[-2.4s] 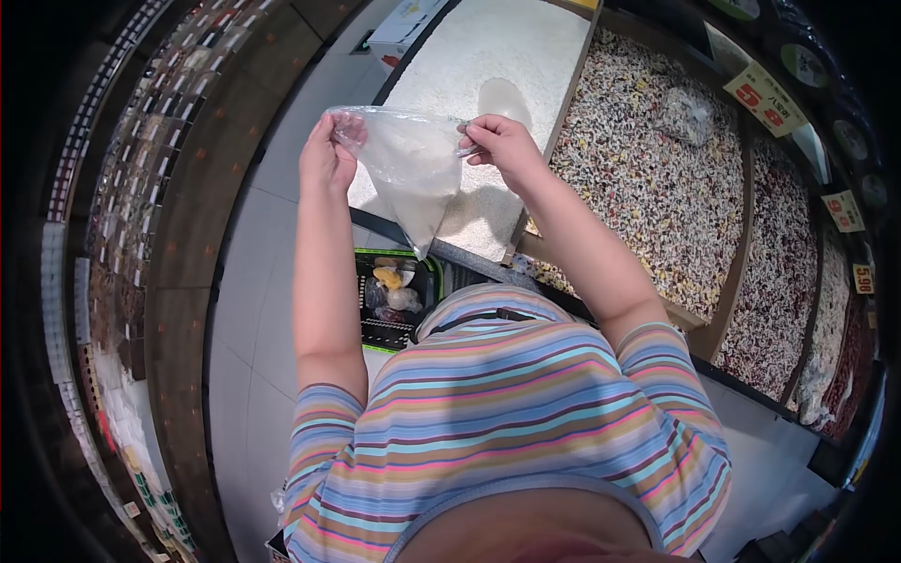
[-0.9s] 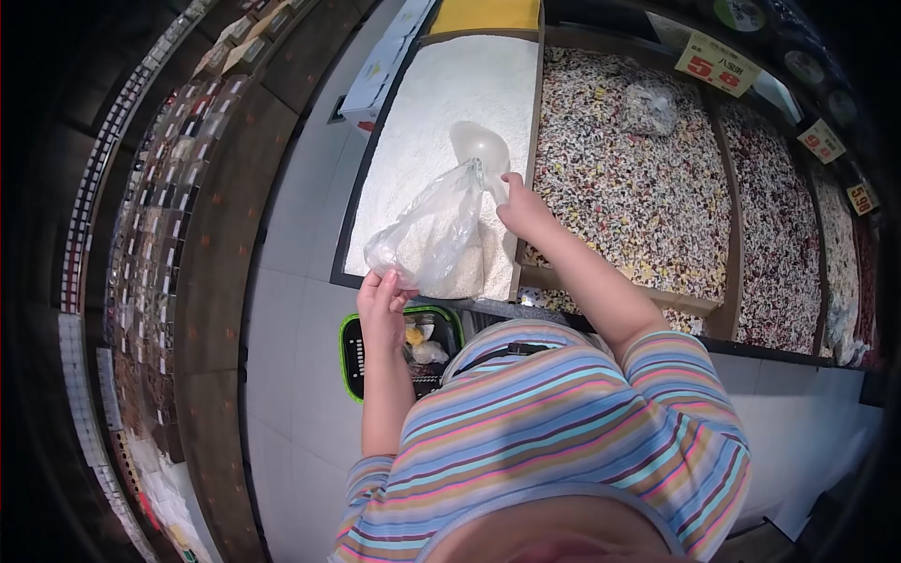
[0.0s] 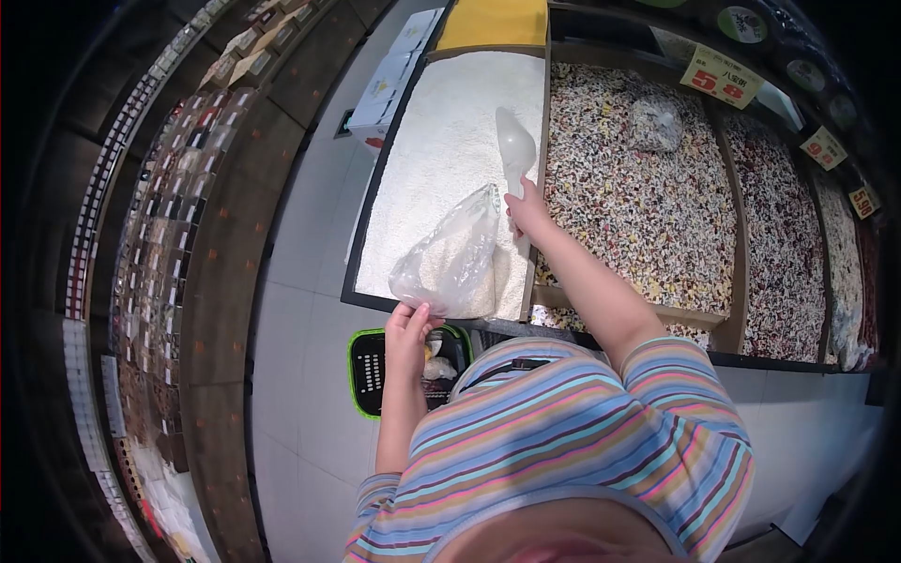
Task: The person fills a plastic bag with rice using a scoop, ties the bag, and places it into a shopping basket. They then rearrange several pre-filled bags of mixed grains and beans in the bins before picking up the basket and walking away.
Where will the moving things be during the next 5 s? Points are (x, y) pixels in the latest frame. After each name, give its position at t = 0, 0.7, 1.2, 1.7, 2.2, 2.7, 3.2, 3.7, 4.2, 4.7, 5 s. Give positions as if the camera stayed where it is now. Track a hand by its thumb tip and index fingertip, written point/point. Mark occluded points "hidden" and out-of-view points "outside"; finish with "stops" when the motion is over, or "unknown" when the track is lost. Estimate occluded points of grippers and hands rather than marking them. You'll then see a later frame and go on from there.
clear plastic bag of white rice: (449, 260) (452, 256) (449, 252) (446, 252) (443, 242) (430, 251) (449, 281) (454, 285) (457, 276) stops
translucent plastic scoop: (515, 149) (512, 166) (512, 165) (516, 173) (507, 160) (501, 211) (473, 277) (470, 277) (477, 271) (463, 275) (474, 258)
left hand: (423, 306)/(429, 298) (430, 297)/(436, 291) (414, 286)/(425, 287) (410, 288)/(424, 290) (404, 268)/(418, 270) (399, 245)/(415, 252) (438, 289)/(449, 295) (440, 293)/(450, 301) (444, 291)/(453, 295) (444, 267)/(441, 265) (454, 268)/(461, 262)
right hand: (504, 198)/(521, 180) (514, 186)/(508, 190) (528, 204)/(526, 204) (554, 194)/(541, 199) (589, 208)/(552, 205) (642, 262)/(585, 257) (561, 280)/(534, 299) (565, 275)/(543, 302) (569, 301)/(546, 286) (560, 317)/(533, 299) (578, 291)/(549, 284)

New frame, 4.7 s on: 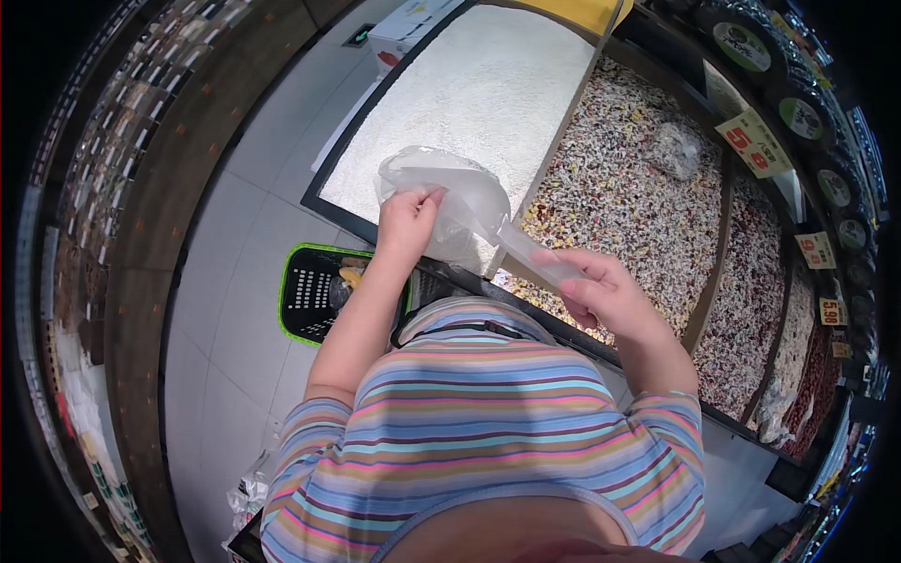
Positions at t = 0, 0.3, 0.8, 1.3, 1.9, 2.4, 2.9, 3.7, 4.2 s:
clear plastic bag of white rice: (448, 211) (455, 208) (422, 185) (423, 183) (425, 160) (431, 177) (432, 195) (408, 196) (435, 258)
translucent plastic scoop: (476, 207) (491, 194) (531, 173) (542, 120) (525, 126) stops
left hand: (436, 196)/(431, 193) (452, 199)/(458, 196) (396, 185)/(402, 185) (408, 231)/(366, 184) (426, 176)/(425, 173) (410, 152)/(418, 147) (455, 218)/(435, 170) (372, 130)/(388, 153) (479, 208)/(475, 249)
right hand: (563, 286)/(535, 259) (589, 267)/(555, 249) (666, 252)/(617, 237) (575, 170)/(559, 160) (513, 192)/(532, 165) (436, 203)/(470, 146) (442, 172)/(442, 164) (466, 216)/(482, 166) (446, 293)/(435, 245)

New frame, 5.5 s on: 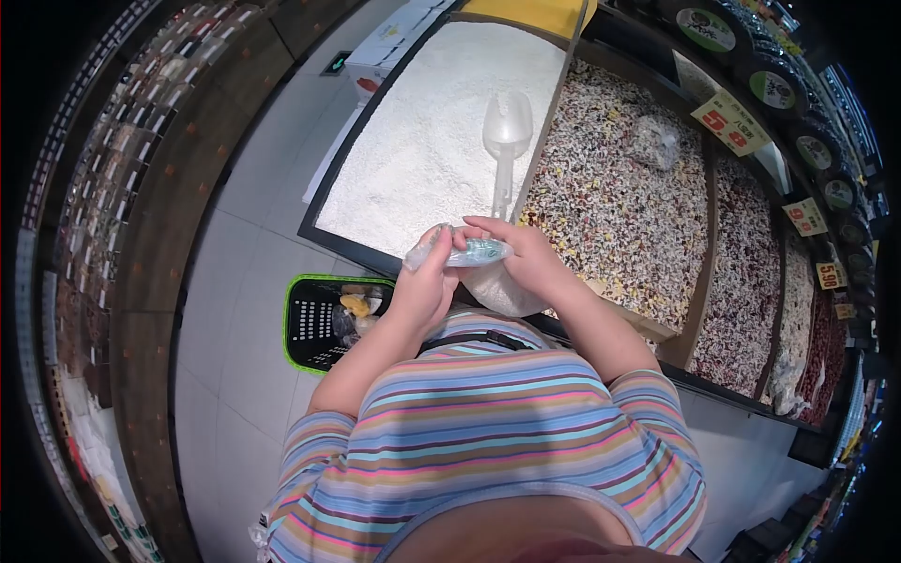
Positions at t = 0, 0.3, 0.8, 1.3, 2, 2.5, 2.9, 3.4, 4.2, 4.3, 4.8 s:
clear plastic bag of white rice: (490, 279) (489, 279) (445, 275) (356, 187) (465, 292) (457, 286) (451, 281) (449, 289) stops
left hand: (440, 225)/(457, 242) (426, 241)/(444, 254) (363, 239)/(388, 255) (430, 269)/(449, 292) (438, 230)/(438, 228) (448, 234)/(445, 232) (449, 251)/(439, 231) (435, 258)/(430, 246) (430, 260)/(422, 240) (432, 261)/(424, 242) (428, 256)/(424, 247)
right hand: (498, 252)/(479, 238) (487, 244)/(480, 238) (450, 251)/(447, 240) (421, 262)/(411, 250) (455, 252)/(453, 248) (452, 234)/(453, 229) (455, 234)/(447, 224) (441, 255)/(435, 246) stops

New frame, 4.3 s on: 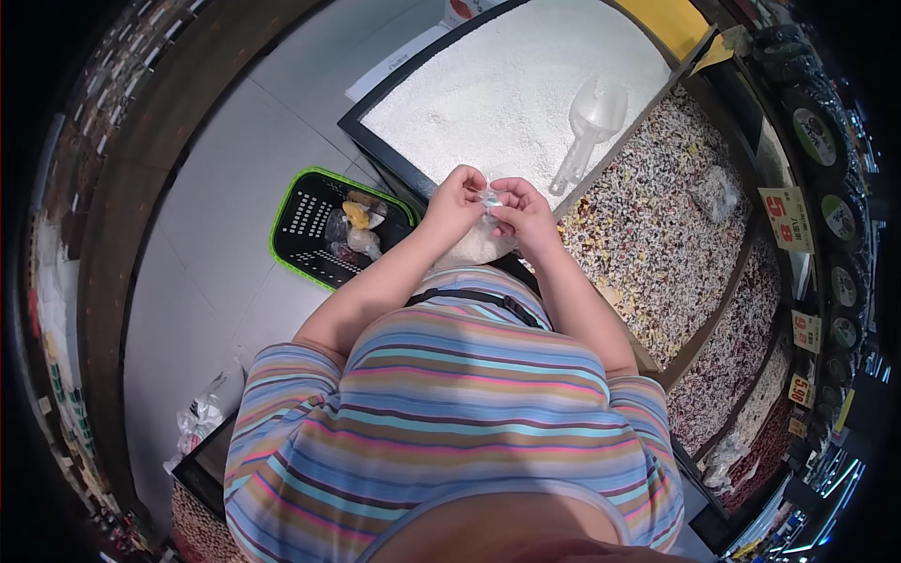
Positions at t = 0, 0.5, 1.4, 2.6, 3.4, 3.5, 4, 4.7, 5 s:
clear plastic bag of white rice: (479, 242) (488, 244) (481, 238) (471, 240) (470, 246) (473, 245) (477, 243) (518, 239) (562, 202)
left hand: (482, 207)/(482, 184) (482, 201)/(481, 190) (477, 206)/(476, 196) (486, 211)/(479, 214) (492, 205)/(488, 217) (499, 204)/(487, 221) (518, 211)/(501, 226) (553, 181)/(529, 201) (515, 136)/(509, 154)
right hand: (490, 210)/(490, 187) (488, 206)/(490, 192) (499, 205)/(497, 190) (491, 223)/(484, 200) (495, 229)/(491, 215) (491, 225)/(488, 214) (484, 217)/(474, 205) (534, 191)/(528, 186) (609, 150)/(600, 151)

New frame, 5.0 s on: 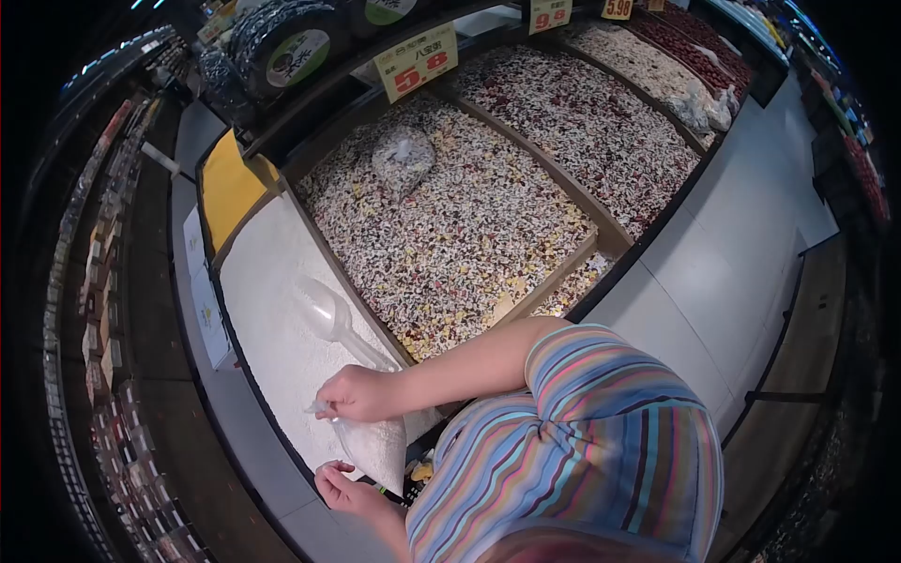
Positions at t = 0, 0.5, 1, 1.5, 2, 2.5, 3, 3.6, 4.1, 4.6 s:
clear plastic bag of white rice: (373, 443) (291, 283) (314, 225) (306, 231) stops
left hand: (326, 469)/(340, 470) (344, 452)/(357, 454) (356, 436)/(366, 439) (378, 432)/(377, 431) (419, 422)/(419, 415) (522, 400)/(523, 394) (667, 273)/(668, 260) (688, 187)/(692, 167) (650, 131)/(648, 114) (613, 96)/(600, 86)
right hand: (326, 414)/(329, 414) (255, 234)/(256, 242) (281, 245)/(282, 239) (424, 303)/(407, 284) (536, 343)/(533, 317) (546, 365)/(535, 343) (720, 335)/(720, 336) (727, 371)/(725, 372) (743, 294)/(742, 295) (744, 181)/(742, 177)

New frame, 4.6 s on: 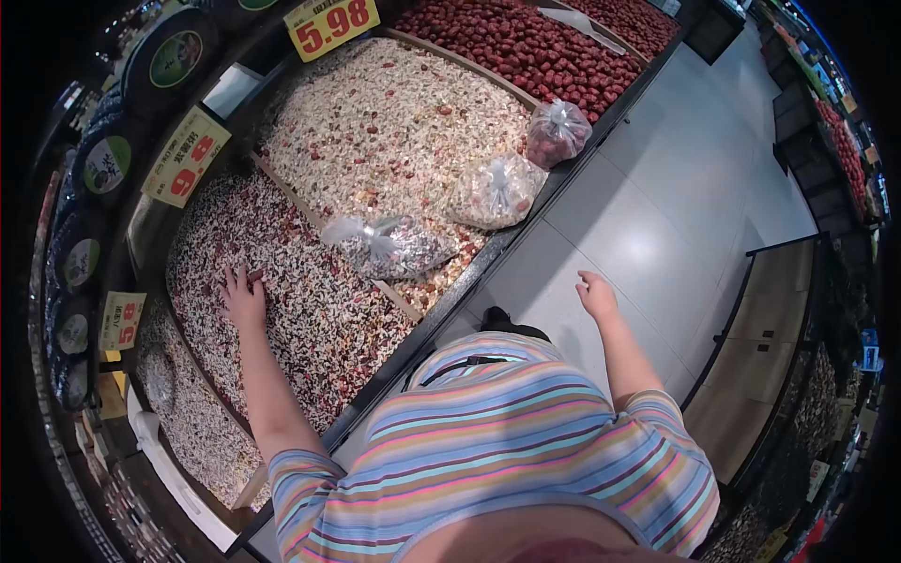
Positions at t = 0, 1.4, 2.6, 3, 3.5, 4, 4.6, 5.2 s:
tied plastic bag of red dates: (558, 134) (476, 73) (367, 58) stops
left hand: (256, 280)/(243, 268) (301, 272)/(279, 264) stops
right hand: (578, 287)/(581, 273) (485, 47)/(486, 43) (383, 93)/(374, 78) (389, 111)/(385, 104) (459, 130)/(458, 96) (398, 126)/(390, 109) (422, 105)/(425, 80) (466, 137)/(458, 107)

